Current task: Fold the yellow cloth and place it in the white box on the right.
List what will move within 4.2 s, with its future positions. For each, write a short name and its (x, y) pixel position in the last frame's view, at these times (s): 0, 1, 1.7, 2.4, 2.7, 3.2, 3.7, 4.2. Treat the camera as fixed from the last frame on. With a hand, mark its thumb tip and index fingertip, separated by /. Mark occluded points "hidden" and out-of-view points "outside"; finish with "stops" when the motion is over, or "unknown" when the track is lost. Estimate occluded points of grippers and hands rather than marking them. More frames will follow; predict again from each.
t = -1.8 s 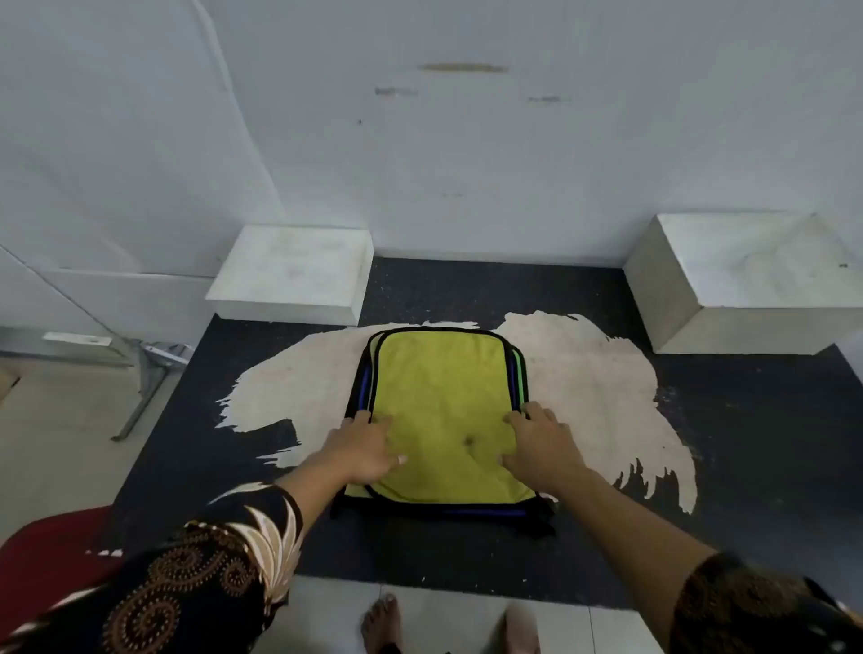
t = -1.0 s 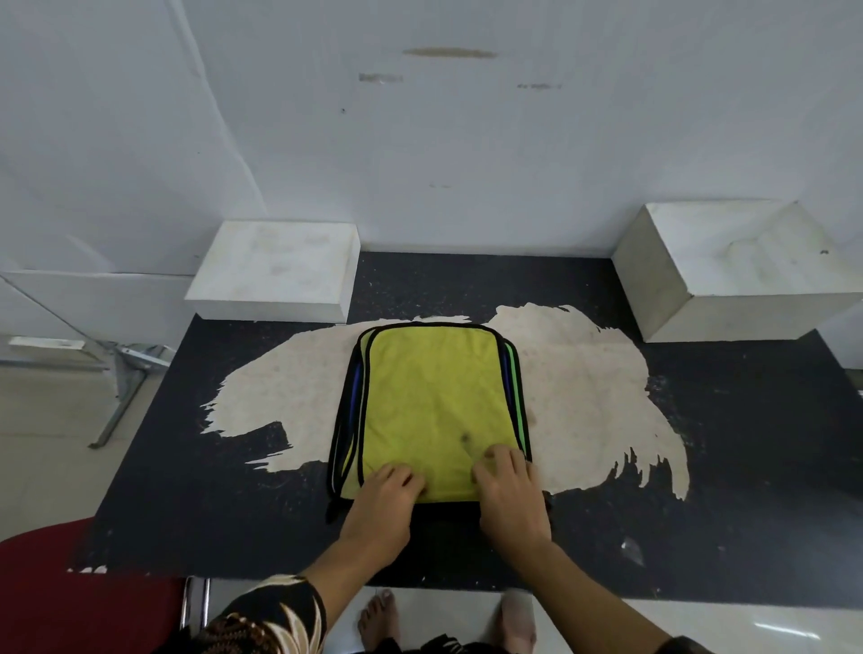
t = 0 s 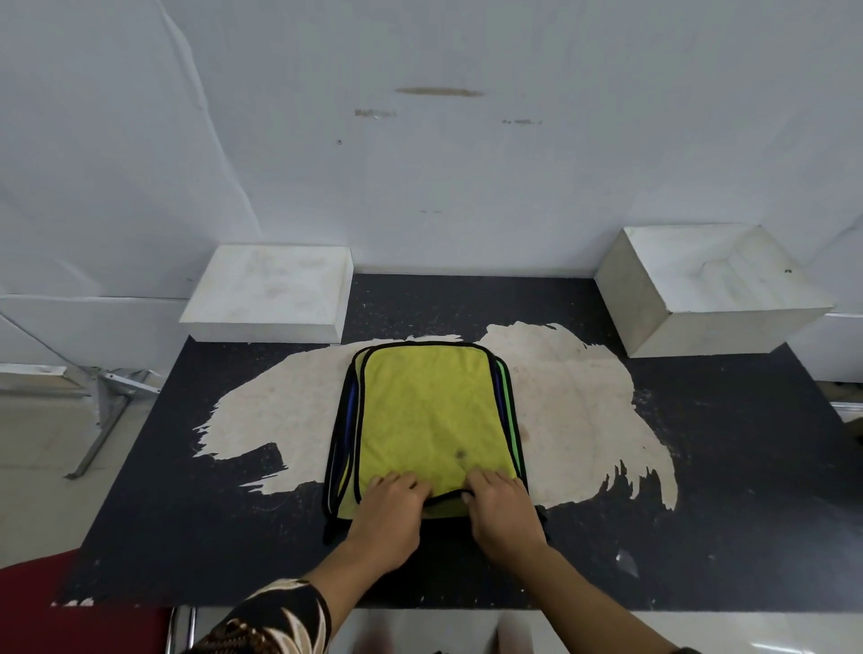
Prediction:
bright yellow cloth with dark grey back: (429, 421) (429, 405) (425, 417) (429, 420) (427, 421) (491, 408) (633, 377) (635, 432)
left hand: (419, 506)/(429, 490) (372, 445)/(373, 448) (359, 473)/(362, 457) (372, 455)/(380, 450) (362, 422)/(362, 421) (423, 364)/(439, 352) (573, 354)/(574, 334) (598, 454)/(584, 437)
right hand: (469, 502)/(471, 502) (526, 483)/(515, 465) (506, 481)/(503, 472) (519, 472)/(505, 455) (496, 431)/(500, 441) (565, 390)/(549, 368) (748, 380)/(720, 344) (733, 470)/(731, 445)

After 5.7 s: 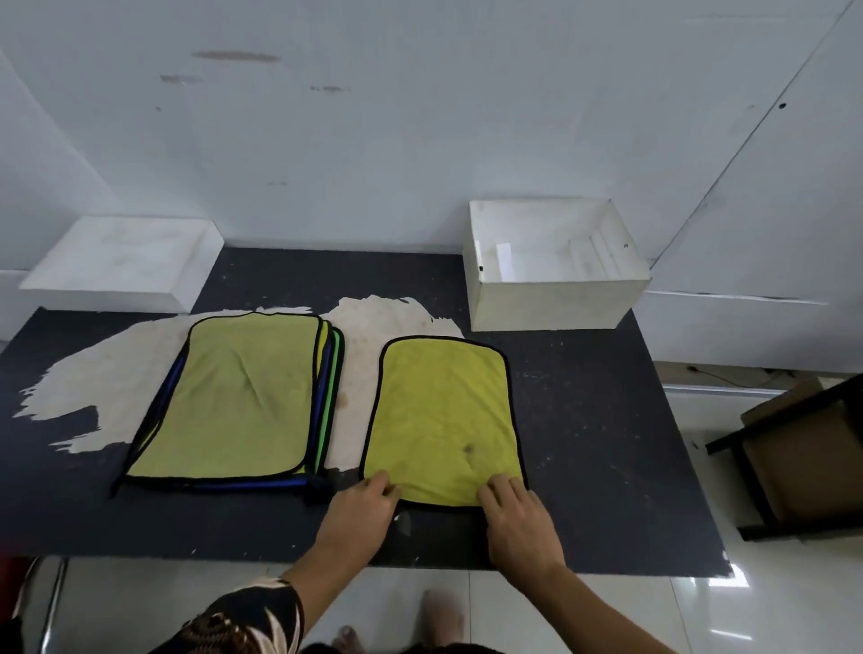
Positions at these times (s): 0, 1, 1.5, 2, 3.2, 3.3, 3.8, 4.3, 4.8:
bright yellow cloth with dark grey back: (442, 421) (447, 420) (458, 439) (456, 443) (454, 397) (454, 399) (457, 394) (468, 432) (464, 433)
left hand: (373, 542)/(386, 516) (364, 504)/(394, 487) (366, 541)/(387, 528) (382, 529)/(391, 523) (394, 366)/(385, 361) (398, 383)/(387, 366) (405, 399)/(375, 386) (405, 449)/(385, 449) (406, 450)/(383, 451)
right hand: (499, 535)/(488, 515) (515, 526)/(509, 499) (531, 545)/(522, 516) (533, 520)/(531, 519) (516, 366)/(531, 361) (520, 385)/(534, 369) (512, 402)/(540, 400) (533, 440)/(556, 428) (481, 402)/(481, 381)

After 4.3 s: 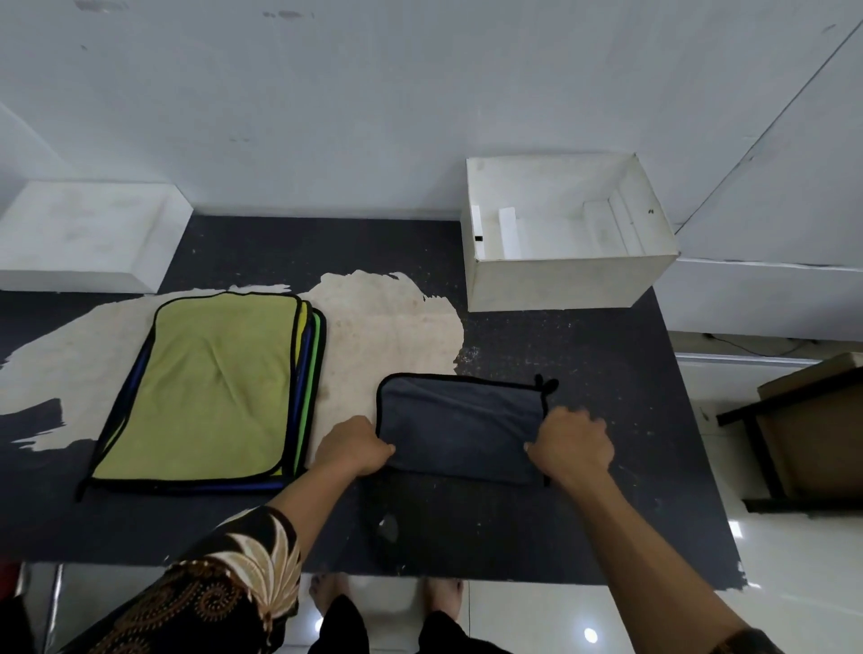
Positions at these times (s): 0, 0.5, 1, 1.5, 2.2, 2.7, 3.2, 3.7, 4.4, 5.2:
bright yellow cloth with dark grey back: (461, 429) (458, 429) (456, 426) (461, 425) (469, 429) (489, 446) (502, 446) (494, 452) (459, 425) (445, 434)
left hand: (392, 447)/(371, 445) (393, 448)/(369, 448) (394, 448)/(370, 444) (448, 451)/(449, 401) (461, 462)/(445, 387) (515, 399)/(500, 386) (494, 429)/(495, 407) (570, 404)/(533, 418) (437, 405)/(426, 396) (414, 418)/(403, 387)
right hand: (533, 440)/(559, 425) (478, 395)/(478, 370) (484, 378)/(486, 359) (466, 437)/(479, 403) (531, 433)/(582, 426) (551, 457)/(555, 459) (567, 466)/(569, 473) (542, 445)/(542, 417) (441, 462)/(434, 446) (478, 443)/(478, 427)

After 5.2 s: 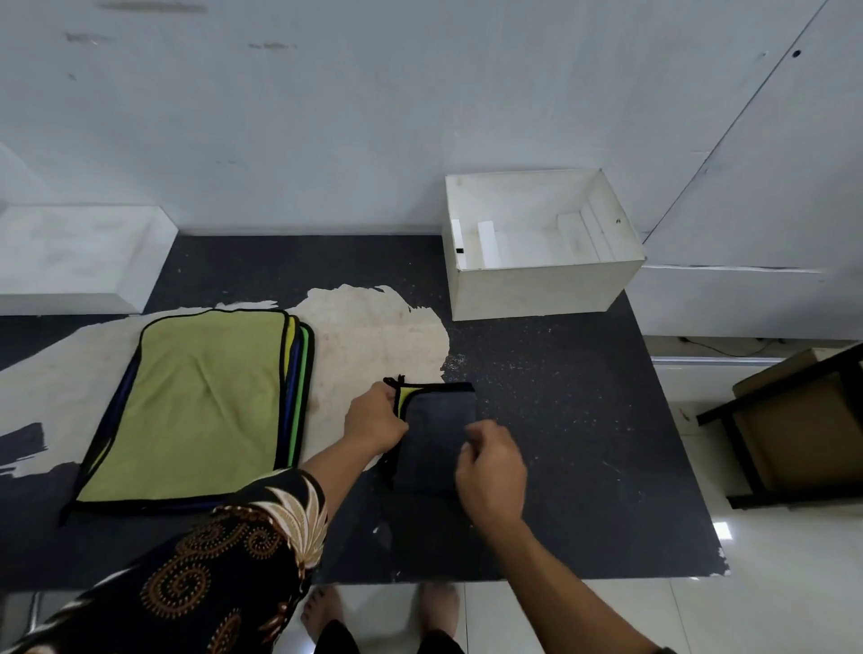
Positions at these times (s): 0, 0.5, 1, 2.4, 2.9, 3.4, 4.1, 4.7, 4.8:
bright yellow cloth with dark grey back: (434, 438) (436, 438) (452, 444) (467, 452) (460, 456) (433, 436) (430, 443) (422, 435) (420, 434)
left hand: (404, 425)/(391, 395) (397, 453)/(389, 421) (439, 468)/(447, 409) (484, 416)/(437, 390) (463, 399)/(445, 383) (419, 393)/(413, 404) (408, 397)/(399, 389) (428, 466)/(415, 403) (427, 467)/(414, 404)
right hand: (467, 444)/(466, 429) (466, 456)/(481, 448) (478, 450)/(492, 448) (484, 452)/(482, 432) (481, 464)/(488, 453) (443, 504)/(437, 478) (458, 451)/(452, 449) (433, 457)/(444, 425) (424, 441)/(444, 417)

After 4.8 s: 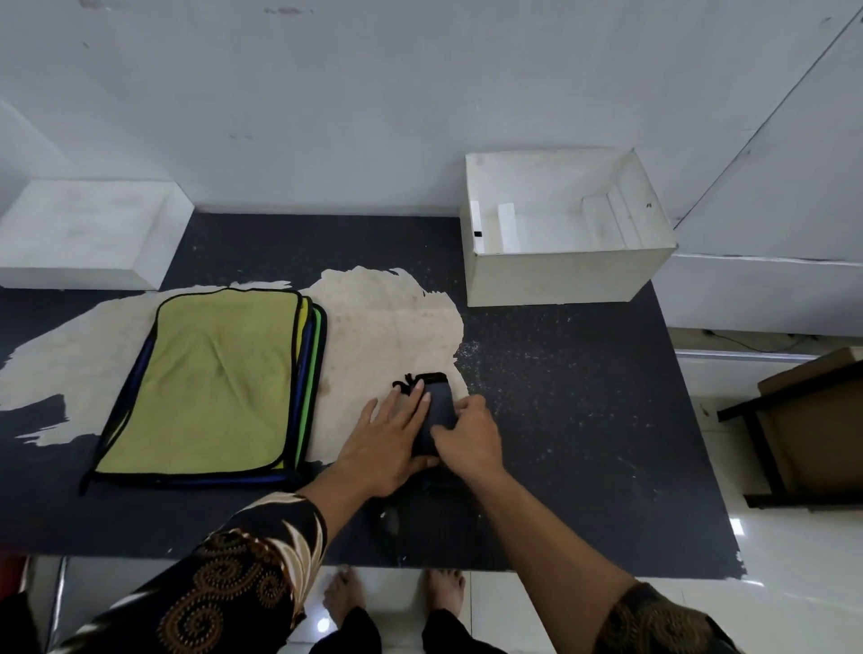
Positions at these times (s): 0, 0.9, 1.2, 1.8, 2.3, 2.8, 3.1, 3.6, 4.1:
bright yellow cloth with dark grey back: (431, 421) (457, 299) (488, 246) (581, 212) (558, 230) (559, 255) (566, 232) (567, 230) (580, 245)
left hand: (437, 455)/(426, 390) (417, 308)/(432, 300) (429, 256)/(449, 238) (549, 269)/(541, 221) (582, 224)/(560, 225) (569, 219)/(546, 229) (568, 220)/(546, 236) (568, 220)/(545, 244) (559, 218)/(545, 228)
right hand: (435, 428)/(457, 405) (425, 285)/(446, 276) (454, 223)/(487, 213) (592, 168)/(601, 165) (568, 197)/(570, 196) (580, 205)/(577, 200) (547, 253)/(547, 257) (543, 238)/(559, 242) (553, 216)/(571, 219)

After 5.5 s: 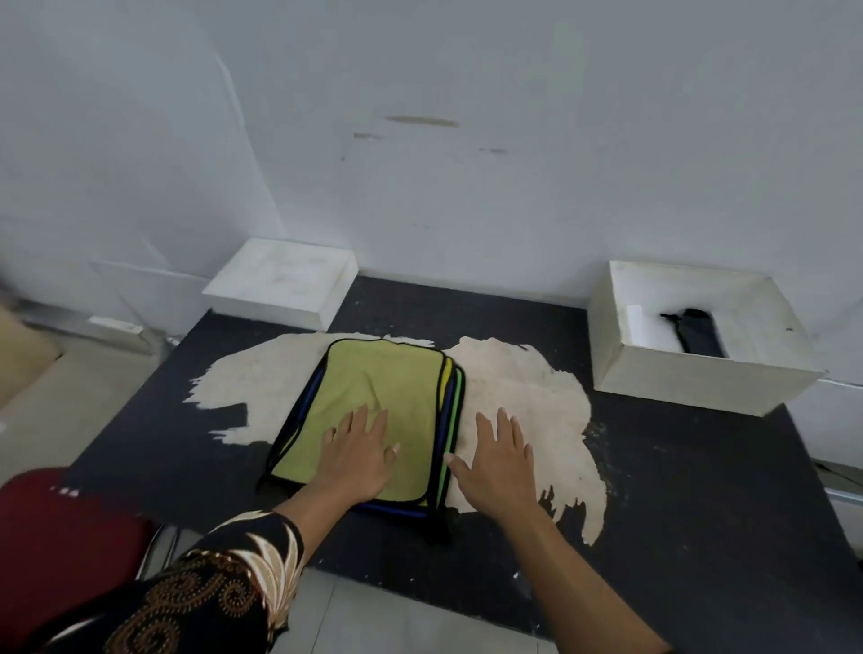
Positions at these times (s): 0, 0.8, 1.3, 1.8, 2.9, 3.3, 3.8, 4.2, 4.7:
pale yellow cloth with black trim: (369, 415) (369, 415) (369, 415) (374, 412) (367, 387) (361, 397) (370, 419) (370, 413) (358, 409)
left hand: (397, 440)/(382, 404) (303, 491)/(321, 462) (309, 476)/(311, 465) (318, 480)/(314, 467) (283, 407)/(278, 421) (280, 433)/(272, 446) (310, 464)/(293, 455) (280, 435)/(291, 427) (285, 409)/(281, 419)
right hand: (450, 448)/(483, 409) (391, 492)/(395, 468) (374, 498)/(391, 484) (385, 483)/(398, 479) (405, 431)/(414, 443) (403, 432)/(417, 470) (415, 471)/(430, 459) (424, 478)/(431, 469) (413, 465)/(398, 449)

